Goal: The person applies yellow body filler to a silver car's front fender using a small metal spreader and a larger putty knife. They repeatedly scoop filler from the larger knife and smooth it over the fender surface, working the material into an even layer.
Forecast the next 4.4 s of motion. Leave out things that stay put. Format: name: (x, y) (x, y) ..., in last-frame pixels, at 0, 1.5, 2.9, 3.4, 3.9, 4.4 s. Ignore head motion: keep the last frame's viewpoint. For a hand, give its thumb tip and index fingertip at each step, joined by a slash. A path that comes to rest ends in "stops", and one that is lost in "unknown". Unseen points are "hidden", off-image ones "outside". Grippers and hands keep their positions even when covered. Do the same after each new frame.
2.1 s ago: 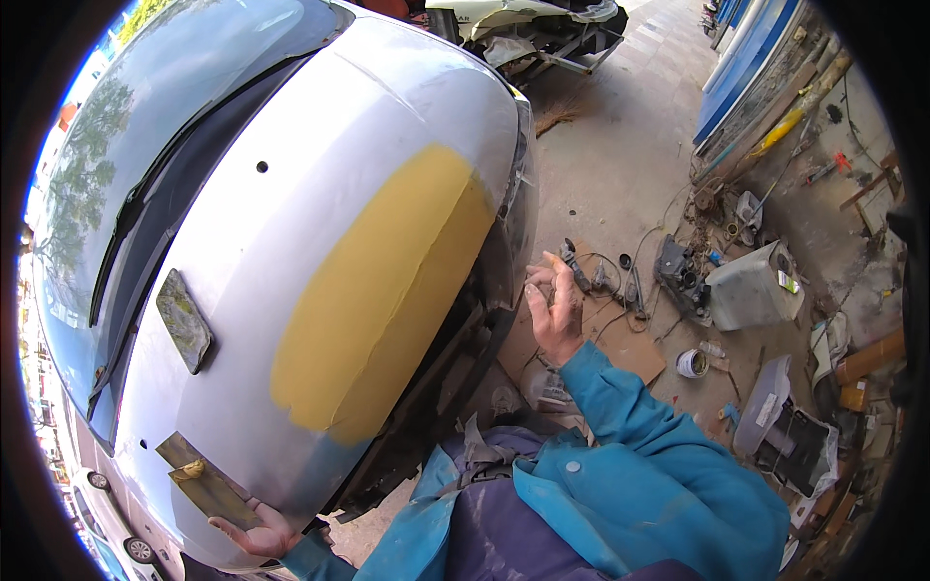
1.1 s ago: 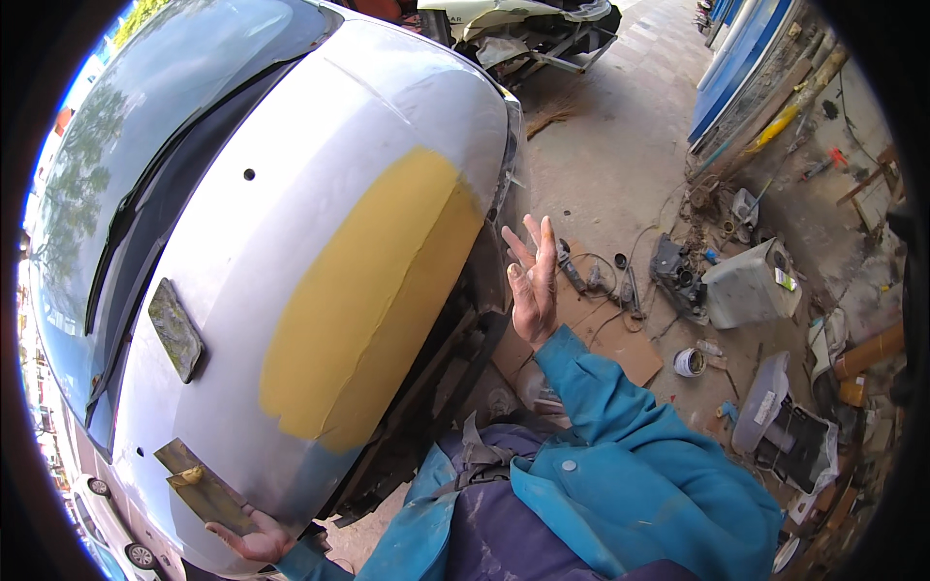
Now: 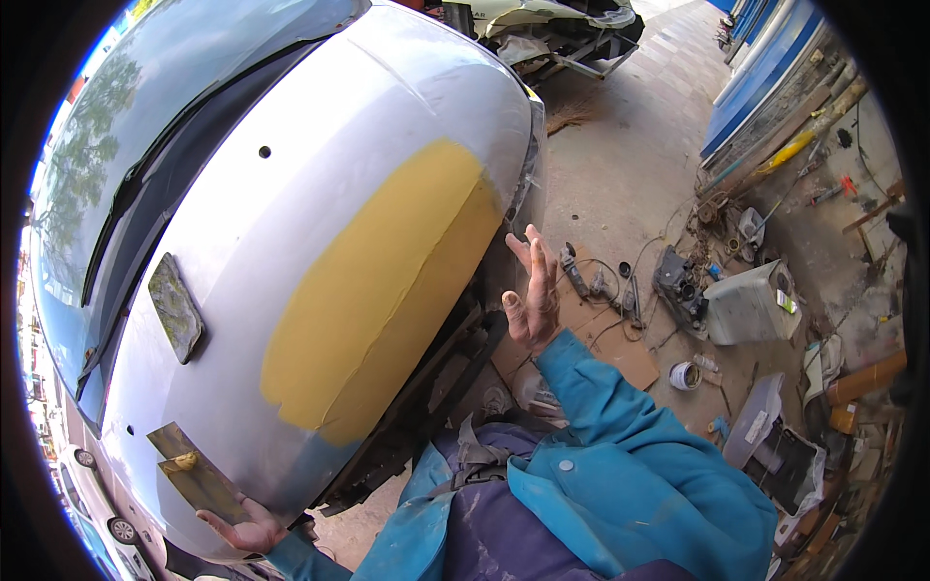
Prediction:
small yellow-stained metal spreader: (199, 487) (202, 492) (382, 521) (392, 529) (402, 539) (403, 546)
larger mottled metal putty blade: (193, 462) (194, 465) (420, 506) (435, 516) (444, 524) (442, 533)
left hand: (198, 509)/(188, 489) (198, 510)/(193, 492) (331, 524)/(369, 501) (344, 539)/(381, 502) (357, 553)/(391, 509) (358, 561)/(394, 517)
right hand: (505, 295)/(540, 236) (521, 315)/(532, 310) outside/(532, 499) outside/(537, 529) outside/(531, 574) outside

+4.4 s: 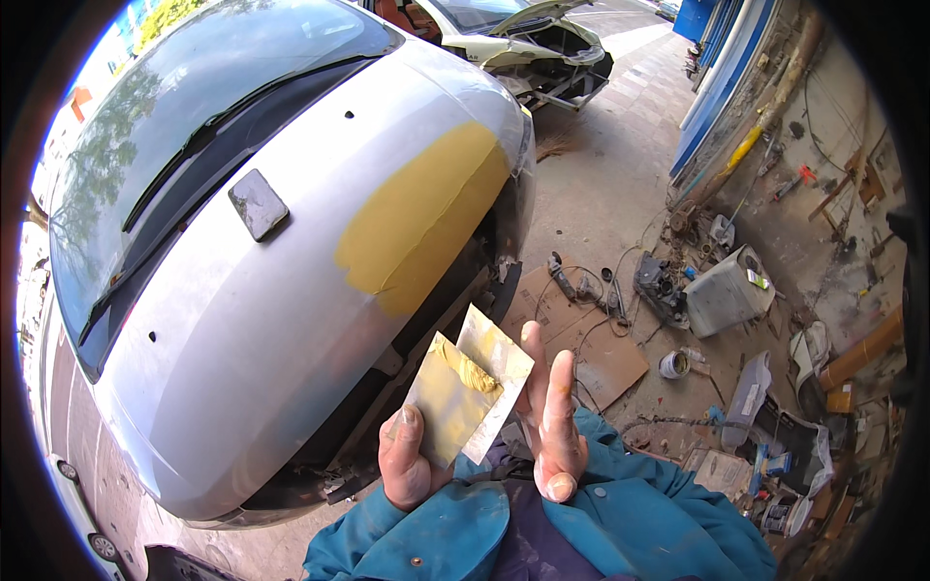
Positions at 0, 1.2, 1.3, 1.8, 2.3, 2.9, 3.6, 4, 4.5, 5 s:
small yellow-stained metal spreader: (446, 398) (448, 397) (447, 398) (487, 424) (473, 415) (448, 389) (443, 377) (455, 389) (460, 397) (444, 385)
larger mottled metal putty blade: (485, 373) (488, 373) (487, 375) (538, 413) (521, 400) (485, 362) (506, 373) (499, 379) (501, 374) (543, 341)
left hand: (402, 411)/(436, 376) (397, 411)/(428, 384) (399, 411)/(429, 387) (435, 425)/(467, 411) (427, 418)/(456, 399) (404, 401)/(437, 380) (417, 408)/(434, 383) (455, 416)/(452, 387) (466, 418)/(467, 391) (419, 404)/(440, 386)
right hand: (568, 505)/(567, 344) (642, 341)/(568, 296) (643, 335)/(568, 291) (607, 388)/(488, 318) (577, 359)/(498, 309) (524, 386)/(485, 367) (538, 370)/(528, 377) (510, 382)/(498, 360) (512, 375)/(495, 353) (552, 352)/(544, 330)

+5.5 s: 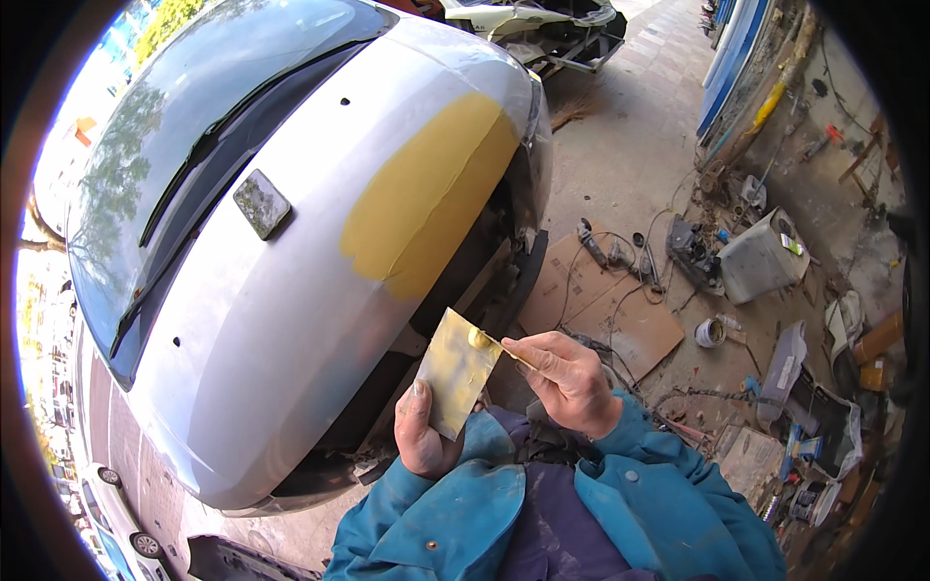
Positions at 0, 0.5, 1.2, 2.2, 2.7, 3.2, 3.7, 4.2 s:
small yellow-stained metal spreader: (455, 370) (463, 354) (479, 356) (451, 352) (465, 362) (450, 352) (452, 352) (432, 347)
larger mottled metal putty blade: (523, 359) (545, 332) (546, 339) (473, 375) (479, 337) (482, 363) (472, 389) (475, 352)
left hand: (411, 383)/(451, 359) (448, 380)/(458, 358) (466, 366)/(477, 359) (437, 380)/(457, 361) (456, 387)/(468, 367) (430, 384)/(453, 358) (445, 402)/(459, 363) (413, 386)/(444, 360)
right hand: (527, 368)/(506, 341) (550, 352)/(542, 332) (555, 352)/(557, 345) (504, 392)/(484, 363) (505, 365)/(491, 333) (512, 384)/(494, 355) (490, 399)/(474, 364) (498, 371)/(483, 332)

